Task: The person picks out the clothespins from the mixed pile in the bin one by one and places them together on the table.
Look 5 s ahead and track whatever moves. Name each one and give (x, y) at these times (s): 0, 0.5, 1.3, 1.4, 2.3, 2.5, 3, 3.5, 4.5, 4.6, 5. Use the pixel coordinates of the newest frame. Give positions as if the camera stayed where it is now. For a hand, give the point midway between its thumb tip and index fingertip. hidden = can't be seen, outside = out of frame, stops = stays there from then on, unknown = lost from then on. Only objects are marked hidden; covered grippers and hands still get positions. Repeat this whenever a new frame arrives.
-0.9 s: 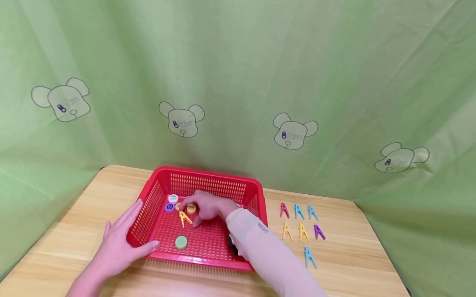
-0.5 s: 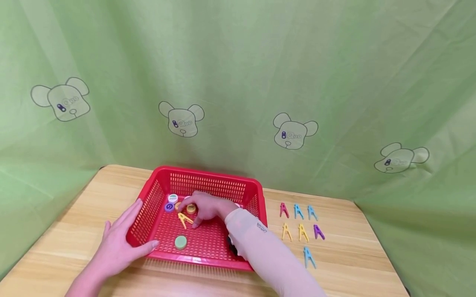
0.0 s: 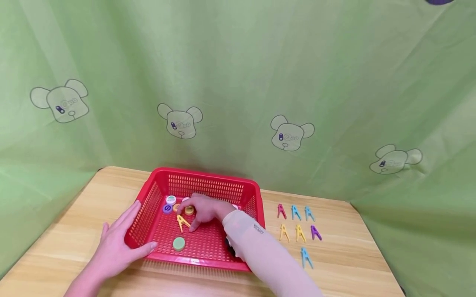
yellow clothespin: (182, 221) (183, 217) (194, 208) (197, 206) (222, 195) (228, 196) (246, 200) (261, 203) (294, 222) (297, 225) (308, 234)
right hand: (196, 221) (196, 217) (207, 209) (209, 207) (235, 196) (242, 197) (260, 201) (274, 205) (305, 224) (309, 226) (321, 235)

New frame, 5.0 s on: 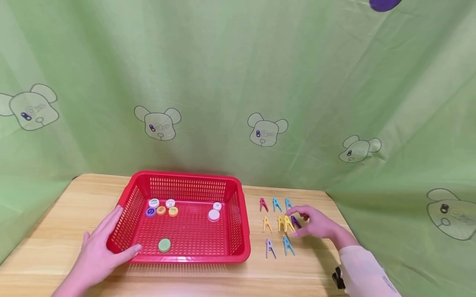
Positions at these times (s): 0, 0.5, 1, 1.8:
yellow clothespin: (288, 223) (296, 232) (301, 239) (303, 242)
right hand: (300, 223) (307, 231) (312, 239) (312, 242)

